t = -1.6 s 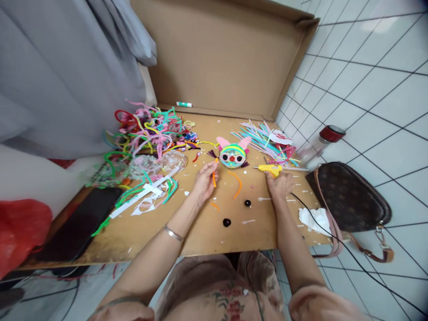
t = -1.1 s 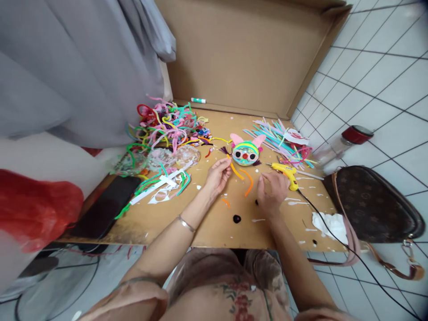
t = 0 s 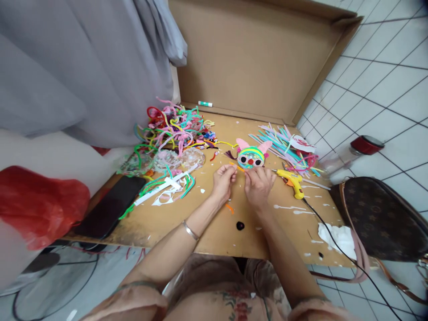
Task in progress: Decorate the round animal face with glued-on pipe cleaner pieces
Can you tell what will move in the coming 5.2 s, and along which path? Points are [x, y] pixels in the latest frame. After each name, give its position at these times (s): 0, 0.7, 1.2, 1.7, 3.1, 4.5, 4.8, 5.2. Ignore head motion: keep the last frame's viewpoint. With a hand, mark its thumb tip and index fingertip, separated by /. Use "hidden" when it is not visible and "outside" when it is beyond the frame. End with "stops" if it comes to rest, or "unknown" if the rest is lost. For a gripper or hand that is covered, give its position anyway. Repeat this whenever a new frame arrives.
orange pipe cleaner piece: [240, 169] [249, 164] [257, 155] [258, 157] [256, 156] [252, 153] stops
left hand: [238, 165]/[233, 170] [249, 166]/[252, 168] [248, 156]/[248, 154] [252, 153]/[250, 154] [252, 152]/[251, 155] [241, 150]/[242, 150] [241, 152]/[243, 152] [241, 154]/[242, 155]
right hand: [246, 172]/[242, 174] [253, 167]/[248, 168] [272, 153]/[270, 150] [264, 158]/[262, 159] [259, 158]/[262, 155] [261, 158]/[256, 156] stops

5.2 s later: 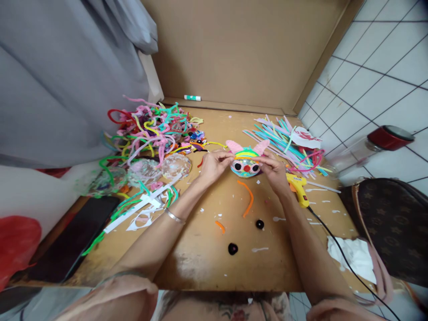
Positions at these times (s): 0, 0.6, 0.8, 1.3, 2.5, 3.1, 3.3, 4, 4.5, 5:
right hand: [258, 163]/[251, 160] [257, 163]/[251, 160] [257, 163]/[252, 160] [257, 164]/[253, 161] [256, 165]/[260, 162] [257, 166]/[262, 165] [257, 166]/[262, 165] [259, 167]/[267, 155] [260, 167]/[270, 158] [258, 169]/[268, 160]

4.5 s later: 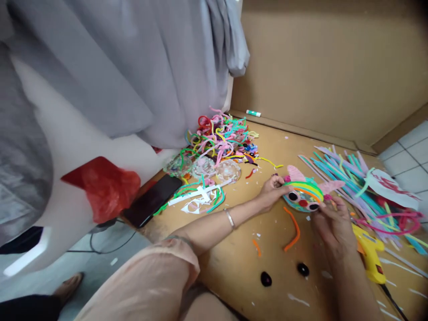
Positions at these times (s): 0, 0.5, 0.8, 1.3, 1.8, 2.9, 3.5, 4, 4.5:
left hand: [298, 188]/[282, 184] [296, 189]/[280, 184] [295, 188]/[279, 184] [293, 190]/[296, 191] [293, 189]/[300, 192] [293, 189]/[301, 193] [293, 189]/[301, 192] [292, 189]/[300, 192] [291, 190]/[296, 188]
right hand: [317, 203]/[332, 197] [314, 204]/[329, 198] [314, 204]/[325, 206] [314, 203]/[318, 205] [313, 202]/[312, 198] [313, 202]/[311, 196] [313, 201]/[310, 198] [314, 202]/[311, 196] [313, 204]/[320, 203]

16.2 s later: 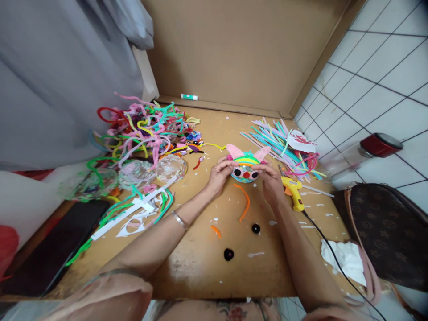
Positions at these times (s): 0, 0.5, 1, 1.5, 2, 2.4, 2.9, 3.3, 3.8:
right hand: [256, 169]/[253, 168] [256, 170]/[253, 169] [256, 169]/[253, 168] [255, 169]/[253, 169] [254, 171]/[260, 163] [255, 171]/[262, 165] [256, 171]/[262, 167] [256, 171]/[261, 169] [254, 169]/[254, 169]

